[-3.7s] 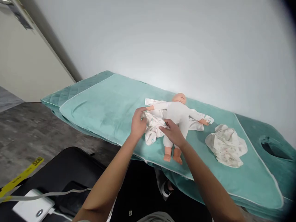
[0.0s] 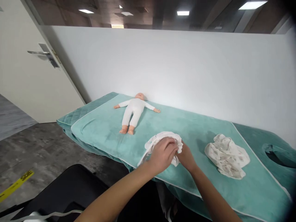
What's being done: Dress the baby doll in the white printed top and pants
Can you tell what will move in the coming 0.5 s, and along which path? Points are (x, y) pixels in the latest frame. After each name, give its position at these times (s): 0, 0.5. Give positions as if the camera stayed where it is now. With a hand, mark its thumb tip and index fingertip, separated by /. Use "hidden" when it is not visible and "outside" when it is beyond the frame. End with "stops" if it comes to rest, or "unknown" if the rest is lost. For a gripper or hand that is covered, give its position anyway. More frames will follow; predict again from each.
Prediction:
white baby clothes with teal print: (163, 144) (156, 157)
left hand: (176, 151)/(180, 149) (156, 162)/(144, 143)
right hand: (173, 147)/(172, 139) (155, 155)/(151, 149)

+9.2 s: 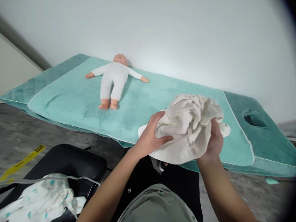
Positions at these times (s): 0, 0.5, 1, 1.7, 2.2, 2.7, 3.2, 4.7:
white printed baby top: (187, 128) (201, 144) (187, 134) (177, 139) (172, 135) (162, 120) (162, 101) (163, 101)
left hand: (171, 137)/(166, 114) (178, 130)/(183, 123) (163, 124)/(160, 128) (139, 124)/(146, 120) (137, 121)/(138, 118) (138, 98)/(134, 97) (146, 86)/(143, 84) (130, 94)/(129, 91)

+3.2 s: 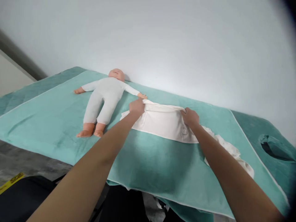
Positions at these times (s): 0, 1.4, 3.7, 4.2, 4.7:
baby doll: (109, 91) (109, 91) (122, 103) (171, 123) (168, 121)
white printed baby top: (163, 122) (164, 125) (154, 121) (154, 121) (149, 120)
left hand: (144, 104)/(141, 101) (124, 113)/(124, 109) (112, 114)/(116, 105) (166, 136)/(163, 122) (141, 106)/(137, 107)
right hand: (181, 111)/(184, 113) (203, 128)/(205, 124) (137, 88)/(134, 93) (188, 113)/(174, 116) (180, 125)/(181, 121)

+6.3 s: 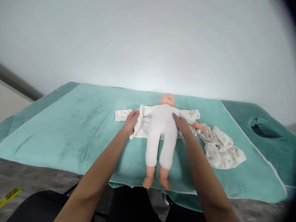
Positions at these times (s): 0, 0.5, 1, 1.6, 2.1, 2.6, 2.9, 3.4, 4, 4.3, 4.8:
baby doll: (164, 123) (158, 119) (154, 119) (150, 117) (149, 118) (151, 117) (153, 120) (158, 118) stops
white printed baby top: (146, 123) (156, 117) (168, 118) (169, 122) (172, 119) (169, 115) (163, 117) (157, 119) (158, 115) stops
left hand: (140, 111)/(140, 114) (155, 98)/(154, 101) (173, 110)/(176, 104) (166, 106)/(171, 106) (172, 113)/(175, 106) (172, 106)/(175, 105) (158, 102)/(160, 102) (143, 114)/(141, 118) (144, 109)/(145, 110) (126, 117)/(125, 110) (124, 115)/(124, 112)
right hand: (172, 114)/(172, 120) (168, 118)/(166, 117) (167, 118)/(163, 112) (180, 117)/(183, 119) (193, 107)/(187, 106) (170, 131)/(163, 115) (173, 128)/(163, 121) (176, 117)/(173, 121) (171, 119)/(169, 115) (188, 120)/(186, 118) (194, 118)/(194, 114)

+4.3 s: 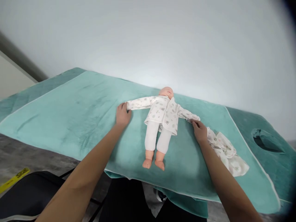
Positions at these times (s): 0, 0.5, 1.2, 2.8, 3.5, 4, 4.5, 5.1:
white printed baby top: (163, 113) (163, 113) (173, 121) stops
white printed baby pants: (228, 154) (228, 154) (228, 154) (228, 154) (203, 153) (193, 150) (156, 118) (160, 132)
left hand: (130, 110)/(130, 104) (128, 108)/(128, 106) (143, 128)/(144, 121) (139, 132)/(143, 128) (159, 166)/(164, 162) (185, 149)/(185, 143) (146, 110)/(141, 93) (156, 138)/(160, 133)
right hand: (192, 122)/(190, 120) (197, 121)/(198, 117) (175, 136)/(176, 131) (251, 174)/(255, 172) (205, 179)/(202, 176) (189, 178)/(186, 175) (174, 138)/(176, 138) (162, 149)/(164, 146)

